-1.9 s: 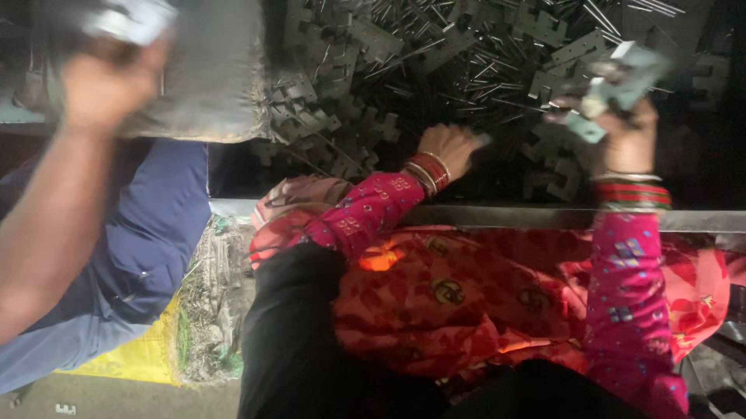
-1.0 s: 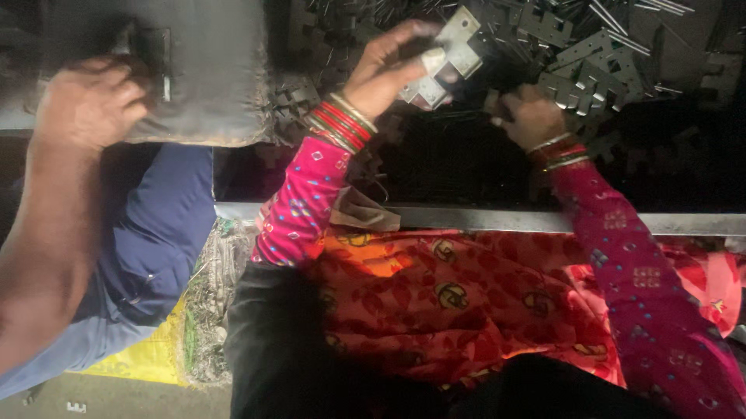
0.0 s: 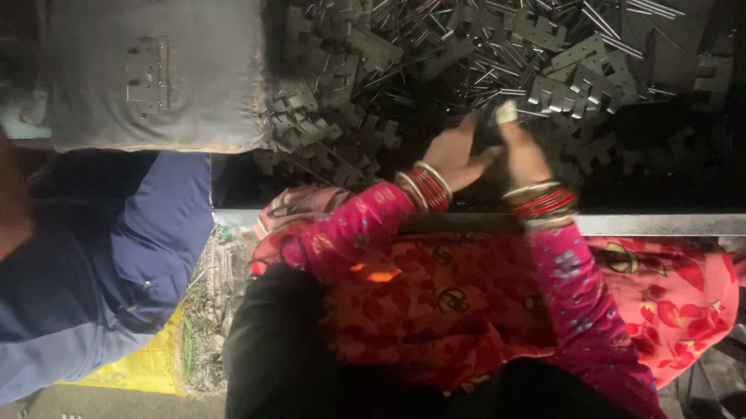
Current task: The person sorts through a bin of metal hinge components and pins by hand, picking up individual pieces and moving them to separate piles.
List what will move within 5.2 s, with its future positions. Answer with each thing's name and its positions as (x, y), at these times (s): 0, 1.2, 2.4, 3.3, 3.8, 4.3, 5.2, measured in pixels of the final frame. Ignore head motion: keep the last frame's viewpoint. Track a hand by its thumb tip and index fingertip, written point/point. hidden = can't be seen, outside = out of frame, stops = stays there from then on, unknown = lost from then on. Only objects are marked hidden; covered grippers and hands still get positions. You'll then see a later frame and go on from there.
notched metal hinge leaf: (480, 130) hidden (159, 59) (159, 59) hidden hidden hidden
notched metal hinge leaf: (494, 130) hidden (177, 58) (177, 58) hidden hidden hidden
notched metal hinge leaf: hidden hidden (405, 91) (465, 137) hidden hidden (130, 74)
notched metal hinge leaf: hidden (560, 158) (540, 85) (479, 139) hidden hidden (149, 75)
right hand: (513, 115)/(499, 124) (628, 138)/(618, 144) (529, 96)/(538, 88) (491, 130)/(474, 130) (523, 171)/(537, 147) (559, 135)/(552, 128) (444, 101)/(456, 91)

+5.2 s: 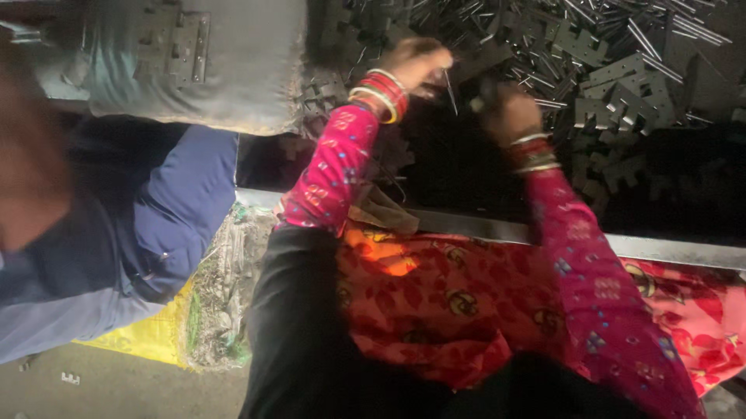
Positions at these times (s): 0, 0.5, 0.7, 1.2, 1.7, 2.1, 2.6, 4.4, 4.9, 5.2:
notched metal hinge leaf: (441, 81) (429, 44) (475, 75) (363, 20) (278, 40) (215, 55) (215, 55) hidden hidden hidden
notched metal hinge leaf: hidden hidden hidden hidden hidden hidden hidden hidden (649, 162) (682, 160)
left hand: (448, 64)/(439, 61) (437, 27)/outside (472, 56)/(476, 48) (365, 57)/(358, 37) unknown
right hand: (480, 106)/(492, 96) (593, 99)/(599, 90) (596, 131)/(584, 127) (534, 149)/(552, 130) (603, 175)/(631, 164) (696, 165)/(689, 151) (480, 135)/(495, 129) (561, 173)/(577, 157) (675, 178)/(676, 159) (674, 154)/(663, 142)

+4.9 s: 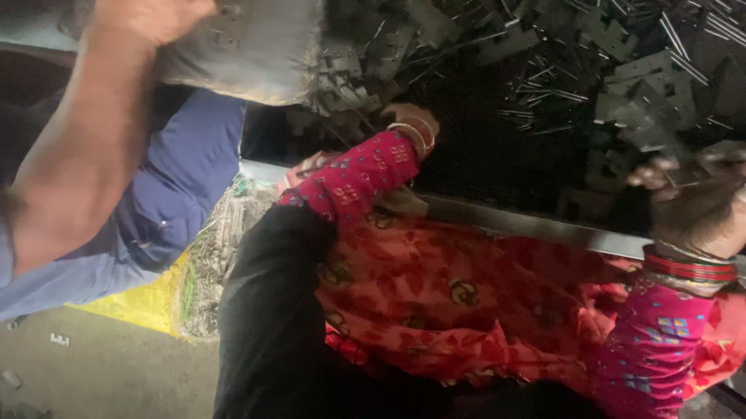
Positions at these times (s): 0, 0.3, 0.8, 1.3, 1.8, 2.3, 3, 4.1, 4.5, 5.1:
notched metal hinge leaf: hidden hidden hidden (471, 129) (441, 101) (516, 114) (487, 75) (481, 71) (479, 71) (484, 65)
notched metal hinge leaf: (676, 157) (709, 157) (597, 148) (524, 142) (548, 139) (577, 135) (599, 134) (527, 135) (554, 134) (597, 132)
left hand: (419, 141)/(418, 137) (414, 132)/(409, 130) (409, 120)/(405, 118) (476, 117)/(482, 98) (462, 79)/(448, 53) (537, 135)/(521, 105) (487, 74)/(494, 62) (479, 70)/(480, 48) (478, 74)/(478, 60) (486, 62)/(488, 44)
right hand: (702, 175)/(705, 155) (702, 150)/(690, 137) (521, 162)/(524, 157) (521, 157)/(527, 147) (476, 163)/(479, 152) (563, 136)/(547, 138) (601, 147)/(577, 121) (511, 152)/(522, 130) (466, 177)/(470, 163) (594, 122)/(588, 111)

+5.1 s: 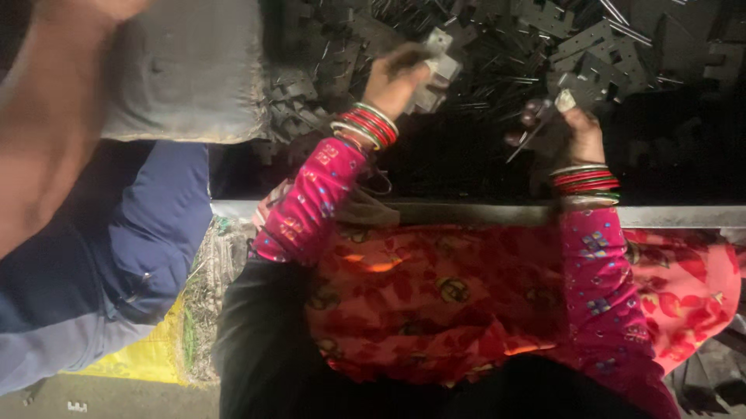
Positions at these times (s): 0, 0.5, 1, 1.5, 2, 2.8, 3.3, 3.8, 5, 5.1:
notched metal hinge leaf: (434, 70) (443, 62) (309, 61) (173, 59) (173, 59) hidden hidden hidden hidden hidden
notched metal hinge leaf: hidden hidden hidden hidden (411, 78) (462, 135) hidden hidden (165, 50) (165, 50)
notched metal hinge leaf: hidden hidden hidden (644, 78) (443, 131) (476, 136) hidden hidden (182, 49) (182, 49)
left hand: (431, 68)/(431, 51) (425, 97)/(418, 96) (221, 35)/(217, 38) (350, 102)/(344, 101) (405, 80)/(386, 53) (470, 124)/(468, 105) (249, 28)/(244, 36) unknown
right hand: (544, 110)/(538, 100) (499, 115)/(510, 101) (541, 95)/(563, 86) (656, 116)/(638, 117) (434, 149)/(445, 141) (487, 112)/(475, 118) (542, 158)/(571, 134) (550, 156)/(572, 136) (525, 146)/(542, 133) (528, 142)/(542, 125)

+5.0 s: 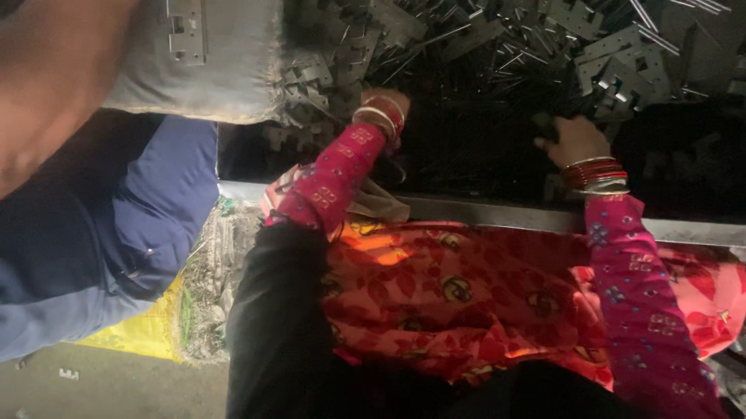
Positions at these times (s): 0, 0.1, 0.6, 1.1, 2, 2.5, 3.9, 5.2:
notched metal hinge leaf: hidden hidden (444, 82) (436, 12) (462, 36) hidden hidden (151, 37)
notched metal hinge leaf: hidden hidden hidden hidden hidden (564, 129) (543, 171) (523, 123)
left hand: (396, 115)/(391, 115) (405, 115)/(399, 108) (448, 86)/(440, 68) (427, 28)/outside (443, 61)/(444, 33) (152, 25)/(154, 35) (420, 148)/(419, 135) (428, 148)/(428, 148)
right hand: (538, 144)/(556, 132) (542, 141)/(556, 123) (623, 100)/(613, 95) (581, 120)/(577, 110) (581, 160)/(587, 124) (600, 132)/(602, 126) (584, 152)/(566, 144) (507, 168)/(515, 148)

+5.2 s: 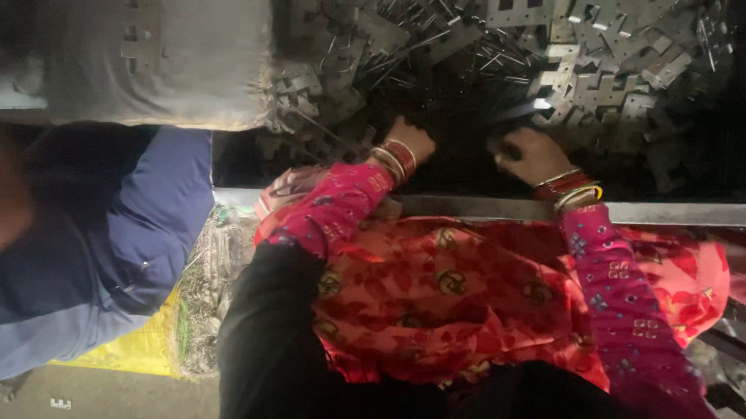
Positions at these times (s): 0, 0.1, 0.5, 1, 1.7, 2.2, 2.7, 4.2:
notched metal hinge leaf: (513, 119) (527, 126) (577, 137) (495, 131) hidden hidden (176, 28) hidden
notched metal hinge leaf: hidden hidden (445, 81) (480, 126) hidden hidden (161, 29) hidden
notched metal hinge leaf: hidden hidden hidden hidden hidden (569, 103) (500, 113) (515, 105)
left hand: (421, 146)/(421, 145) (422, 144)/(421, 137) (439, 69)/(440, 58) (485, 136)/(478, 102) (196, 14)/(191, 18) (369, 97)/(367, 99) (364, 79)/(363, 82) (490, 127)/(476, 95)
right hand: (500, 163)/(508, 144) (515, 144)/(523, 124) (594, 117)/(582, 114) (495, 132)/(490, 123) (544, 128)/(563, 114) (556, 115)/(565, 102) (477, 131)/(488, 113) (513, 107)/(500, 100)

